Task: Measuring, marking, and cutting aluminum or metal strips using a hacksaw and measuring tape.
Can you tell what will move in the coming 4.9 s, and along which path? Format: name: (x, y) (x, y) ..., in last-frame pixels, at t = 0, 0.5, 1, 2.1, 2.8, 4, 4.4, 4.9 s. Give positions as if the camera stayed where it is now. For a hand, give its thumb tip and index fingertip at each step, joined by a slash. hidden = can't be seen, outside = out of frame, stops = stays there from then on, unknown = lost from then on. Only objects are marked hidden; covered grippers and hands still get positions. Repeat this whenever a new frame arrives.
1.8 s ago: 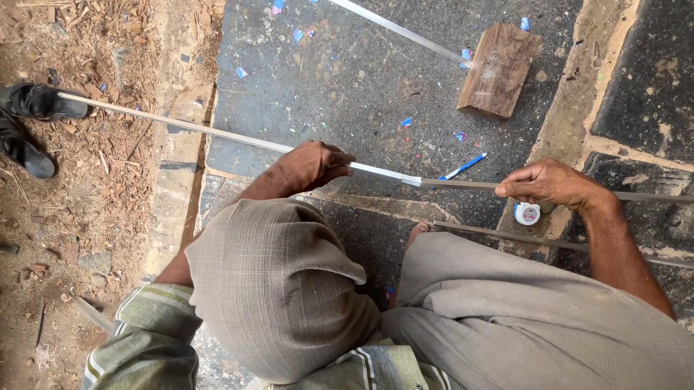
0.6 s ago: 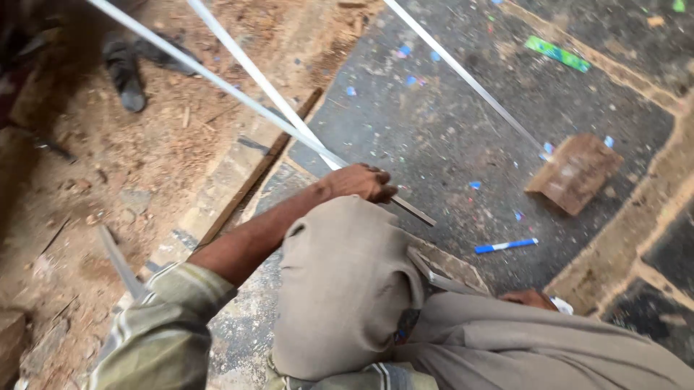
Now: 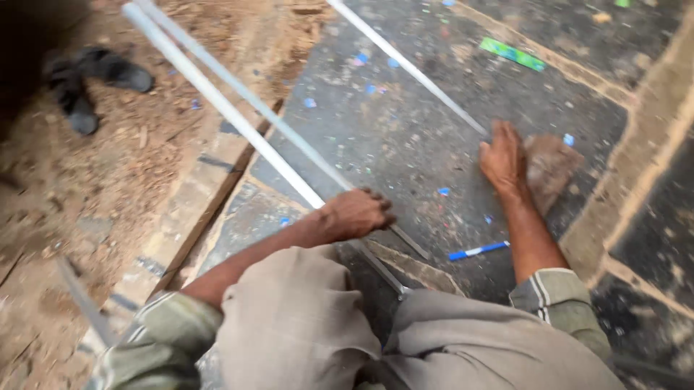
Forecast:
long notched aluminum strip bundle: (352, 241) (352, 241) (352, 241) (352, 241) (352, 241) (553, 326) (673, 363) outside
thin cut aluminum strip: (390, 51) (323, 98) (344, 67) (303, 89) (317, 75) (326, 90) stops
thin cut aluminum strip: (276, 121) (306, 100) (286, 84) (261, 90) (125, 320) hidden hidden hidden
left hand: (383, 223)/(386, 218) (401, 231)/(401, 221) (397, 216)/(389, 200) (324, 159)/(319, 155) (164, 374)/(168, 369) (421, 262)/(401, 240) (453, 248)/(403, 245) (440, 255)/(381, 251)
right hand: (483, 141)/(494, 123) (418, 217)/(410, 211) (424, 224)/(414, 212) (441, 219)/(430, 217) (483, 195)/(484, 185) (516, 326)/(521, 312) (570, 304)/(597, 295) (605, 293)/(587, 290)

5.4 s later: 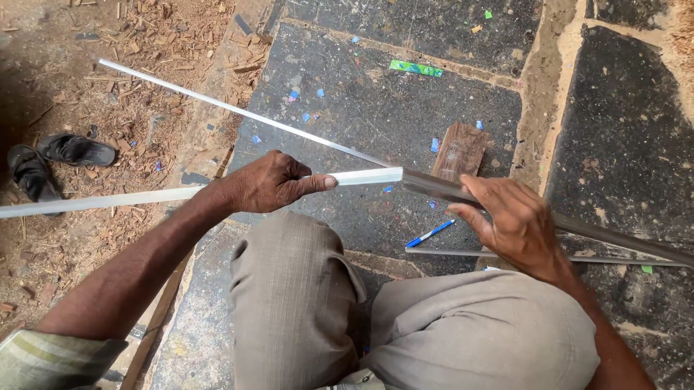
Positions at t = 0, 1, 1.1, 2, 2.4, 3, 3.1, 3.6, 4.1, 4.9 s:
long notched aluminum strip bundle: (402, 174) (379, 172) (392, 166) (449, 155) (451, 156) (437, 149) (434, 154) (435, 149) (444, 149) (390, 114)
left hand: (329, 187)/(296, 208) (250, 174)/(232, 185) (269, 167)/(260, 172) (356, 141)/(343, 144) (364, 142)/(364, 142) (356, 132)/(347, 134) (357, 131)/(342, 137) (351, 122)/(353, 122) (304, 92)/(252, 82) (236, 231)/(201, 249)
right hand: (457, 210)/(465, 184) (437, 191)/(437, 194) (445, 184)/(448, 191) (485, 187)/(492, 205) (483, 187)/(487, 201) (464, 177)/(475, 190) (465, 178)/(477, 192) (469, 176)/(479, 185) (503, 180)/(514, 188) (468, 167)/(505, 170)

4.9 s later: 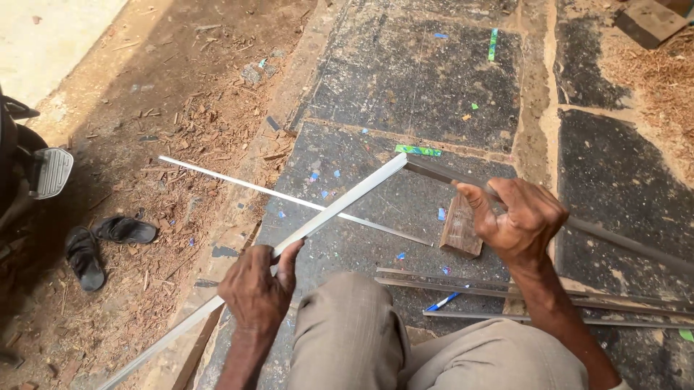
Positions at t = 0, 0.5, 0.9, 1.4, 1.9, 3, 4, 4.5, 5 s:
long notched aluminum strip bundle: (404, 160) (406, 214) (420, 295) (432, 268) (395, 187) (430, 284) (425, 209) (422, 219) (423, 252)
left hand: (300, 246)/(274, 261) (251, 247)/(208, 255) (264, 242)/(219, 244) (301, 233)/(266, 241) (287, 241)/(234, 259) (336, 216)/(307, 215) (296, 217)/(249, 224) (294, 230)/(255, 235) (334, 185)/(305, 182)
right hand: (461, 191)/(489, 193) (465, 243)/(492, 245) (497, 295)/(502, 292) (503, 273)/(501, 279) (449, 207)/(474, 220) (507, 288)/(503, 288) (485, 226)/(510, 231) (472, 241)/(498, 248) (486, 273)/(492, 279)

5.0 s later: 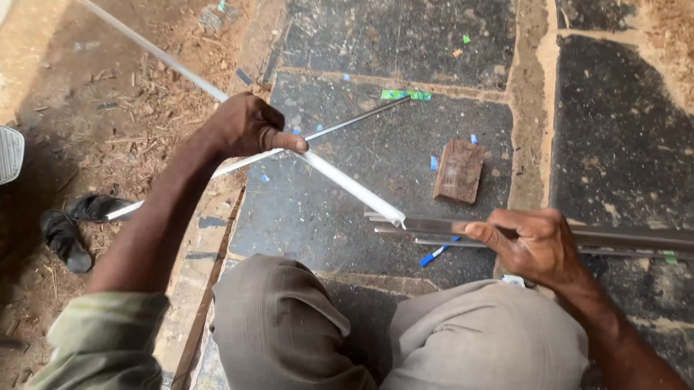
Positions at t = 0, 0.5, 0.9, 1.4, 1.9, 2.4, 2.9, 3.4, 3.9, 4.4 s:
long notched aluminum strip bundle: (402, 221) (392, 216) (397, 184) (406, 164) (385, 156) (378, 201) (391, 178) (378, 191) (380, 191) (375, 192)
left hand: (298, 155)/(268, 154) (280, 171)/(238, 171) (248, 201)/(196, 203) (272, 217)/(240, 217) (289, 230)/(288, 224) (217, 202)/(208, 192) (245, 215)/(237, 207) (218, 221)/(214, 215) (220, 187)/(211, 178) (255, 244)/(250, 240)
right hand: (472, 238)/(479, 243) (454, 229)/(466, 233) (454, 208)/(481, 205) (462, 189)/(494, 183) (442, 182)/(471, 178) (435, 217)/(457, 215) (442, 201)/(470, 199) (433, 210)/(459, 205) stops

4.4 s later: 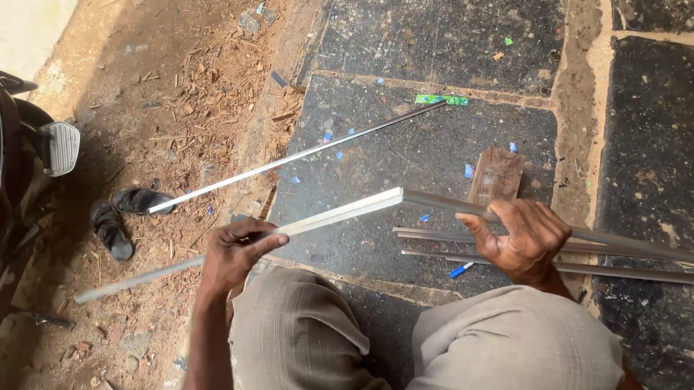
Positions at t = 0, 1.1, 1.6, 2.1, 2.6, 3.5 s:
long notched aluminum strip bundle: (401, 195) (400, 219) (382, 258) (431, 206) (402, 228) (409, 210)
left hand: (280, 241)/(275, 237) (312, 266)/(310, 264) (275, 212)/(273, 204) (304, 233)/(300, 229) (275, 229)/(274, 220) (304, 267)/(302, 260)
right hand: (460, 220)/(491, 212) (452, 239)/(479, 235) (428, 271)/(451, 264) (480, 230)/(507, 228) (451, 250)/(476, 248) (465, 232)/(492, 226)

